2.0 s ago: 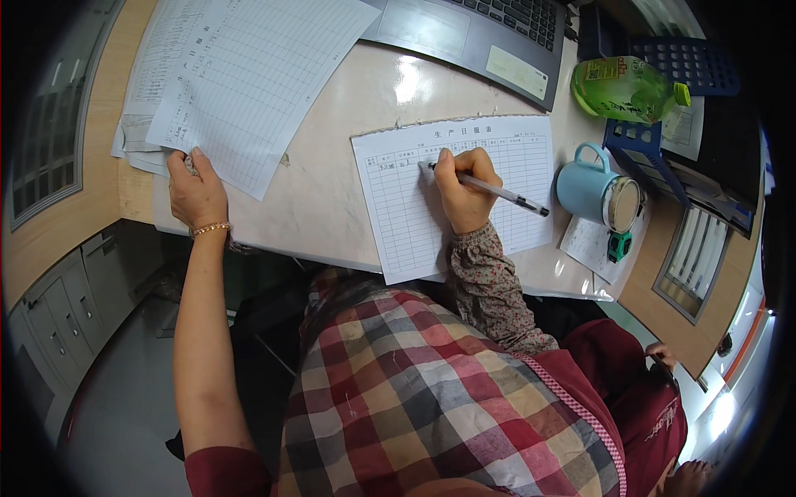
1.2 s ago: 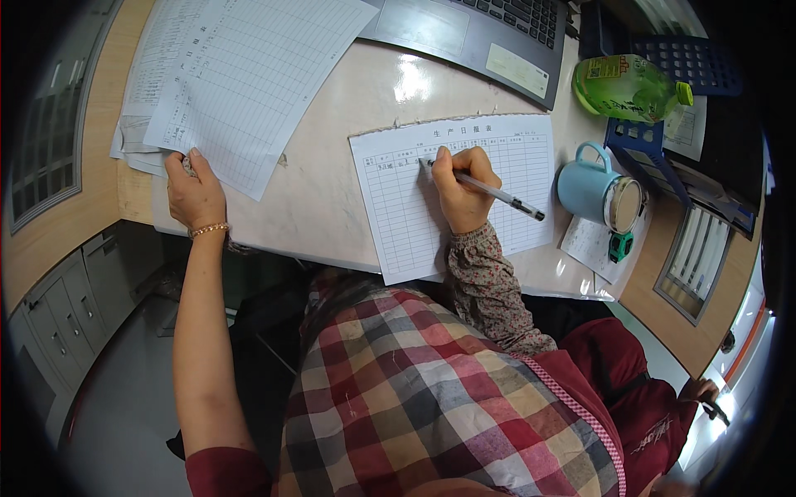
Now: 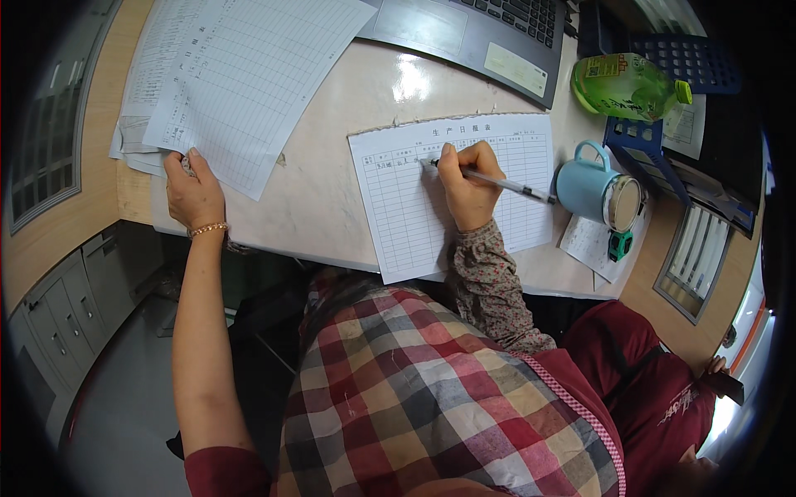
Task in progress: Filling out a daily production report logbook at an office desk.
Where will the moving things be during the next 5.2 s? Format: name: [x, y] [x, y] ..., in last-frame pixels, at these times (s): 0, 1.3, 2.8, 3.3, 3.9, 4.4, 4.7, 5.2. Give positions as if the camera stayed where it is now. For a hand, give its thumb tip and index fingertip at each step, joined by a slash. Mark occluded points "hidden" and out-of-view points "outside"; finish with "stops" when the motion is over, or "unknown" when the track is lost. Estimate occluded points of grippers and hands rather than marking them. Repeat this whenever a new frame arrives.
clear pen with black grip: [493, 180] [493, 182] [517, 189] [574, 197] [565, 184] stops
left hand: [194, 151]/[181, 155] [205, 144]/[192, 148] [208, 145]/[194, 149] [225, 142]/[208, 147] [234, 134]/[216, 140] [232, 133]/[216, 137] [238, 131]/[221, 138] [241, 129]/[225, 135]
right hand: [447, 149]/[459, 170] [448, 147]/[461, 165] [477, 152]/[485, 171] [541, 160]/[546, 178] [528, 152]/[536, 170] [524, 150]/[533, 169] [528, 149]/[536, 168] [531, 147]/[539, 166]

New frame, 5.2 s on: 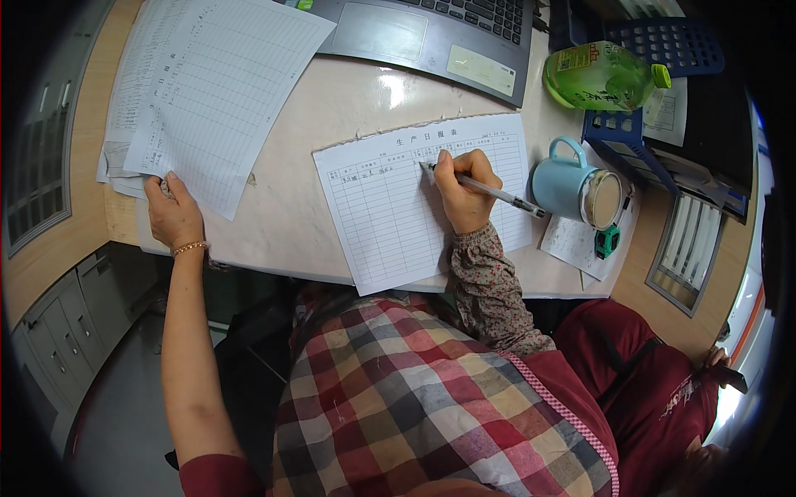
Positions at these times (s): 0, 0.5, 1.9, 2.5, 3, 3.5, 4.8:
clear pen with black grip: [485, 189] [496, 193] [507, 184] [535, 186] [536, 190] [522, 195] [524, 194]
left hand: [171, 174]/[161, 179] [172, 175]/[161, 181] [176, 169]/[165, 175] [186, 162]/[172, 168] unknown
right hand: [440, 155]/[453, 175] [453, 156]/[463, 177] [462, 151]/[476, 170] [492, 152]/[504, 169] [493, 157]/[505, 175] [478, 160]/[490, 178] [482, 159]/[494, 179]

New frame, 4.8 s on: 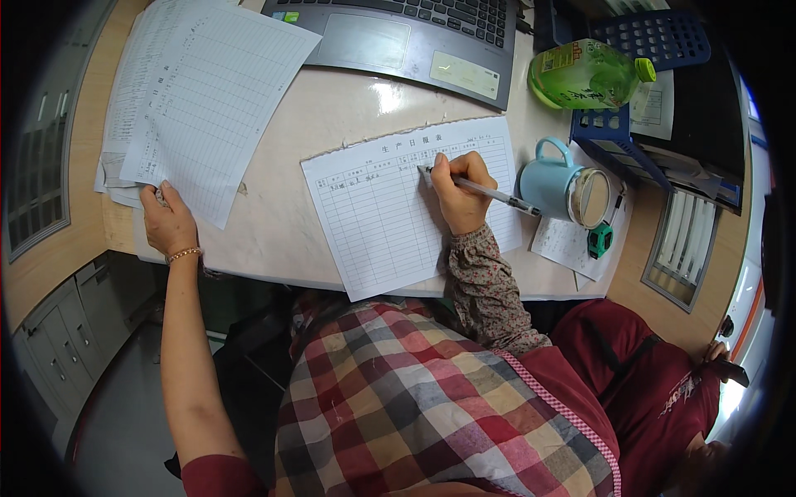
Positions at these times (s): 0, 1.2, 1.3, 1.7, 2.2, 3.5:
clear pen with black grip: [481, 189] [544, 218] [547, 206] [539, 187] [533, 188] [532, 196]
right hand: [437, 157]/[451, 176] [519, 176]/[521, 191] [517, 163]/[522, 180] [503, 153]/[509, 172] [498, 152]/[504, 170] [500, 163]/[506, 180]

